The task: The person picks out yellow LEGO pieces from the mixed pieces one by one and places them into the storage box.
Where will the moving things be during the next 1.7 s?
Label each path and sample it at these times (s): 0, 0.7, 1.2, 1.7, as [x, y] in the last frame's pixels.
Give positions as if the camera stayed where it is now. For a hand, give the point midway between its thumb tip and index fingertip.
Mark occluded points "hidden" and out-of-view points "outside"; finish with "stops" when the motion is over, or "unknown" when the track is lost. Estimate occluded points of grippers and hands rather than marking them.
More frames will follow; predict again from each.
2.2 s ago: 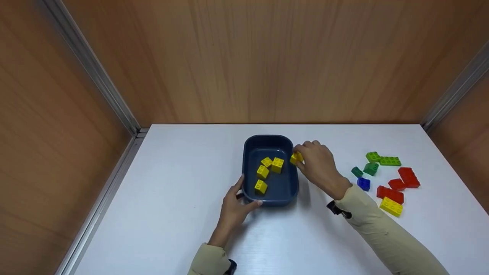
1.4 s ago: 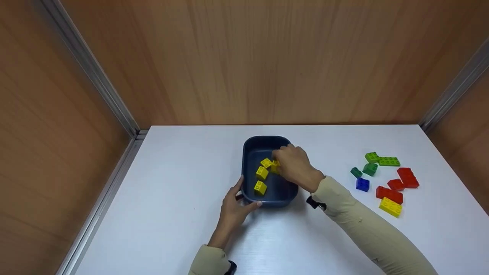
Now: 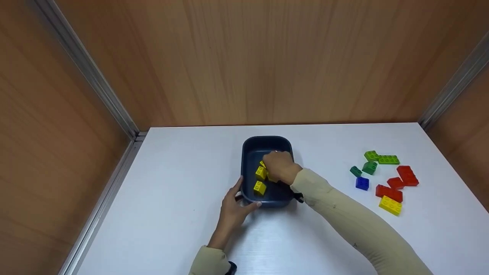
right hand: [268, 172] [266, 172] [267, 172] [274, 164]

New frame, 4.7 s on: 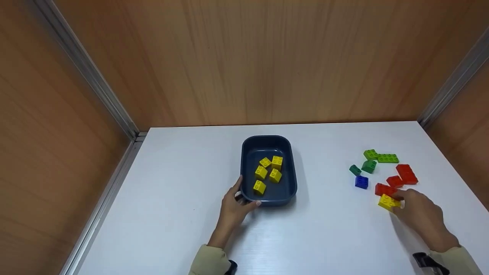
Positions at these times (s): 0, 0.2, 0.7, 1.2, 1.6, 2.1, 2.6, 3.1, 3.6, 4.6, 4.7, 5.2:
long yellow LEGO brick: [389, 202] [388, 203] [388, 203] [380, 194] [371, 186] [352, 180] [328, 170] [310, 164] [293, 167] [274, 177] [273, 179] [270, 184]
right hand: [392, 204] [392, 205] [391, 206] [382, 198] [370, 190] [351, 182] [328, 171] [310, 165] [293, 167] [272, 172] [271, 174] [269, 179]

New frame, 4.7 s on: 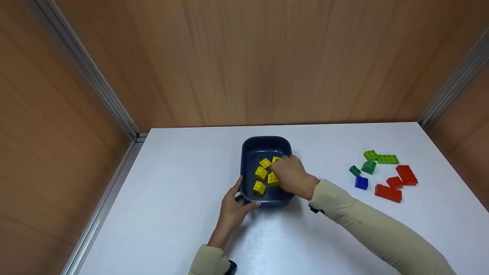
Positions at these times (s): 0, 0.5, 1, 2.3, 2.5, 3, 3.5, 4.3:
long yellow LEGO brick: [273, 180] [270, 185] [268, 185] [264, 187] [265, 186] [271, 186] stops
right hand: [271, 174] [269, 179] [266, 179] [261, 182] [264, 182] [269, 177] [281, 170] [303, 172]

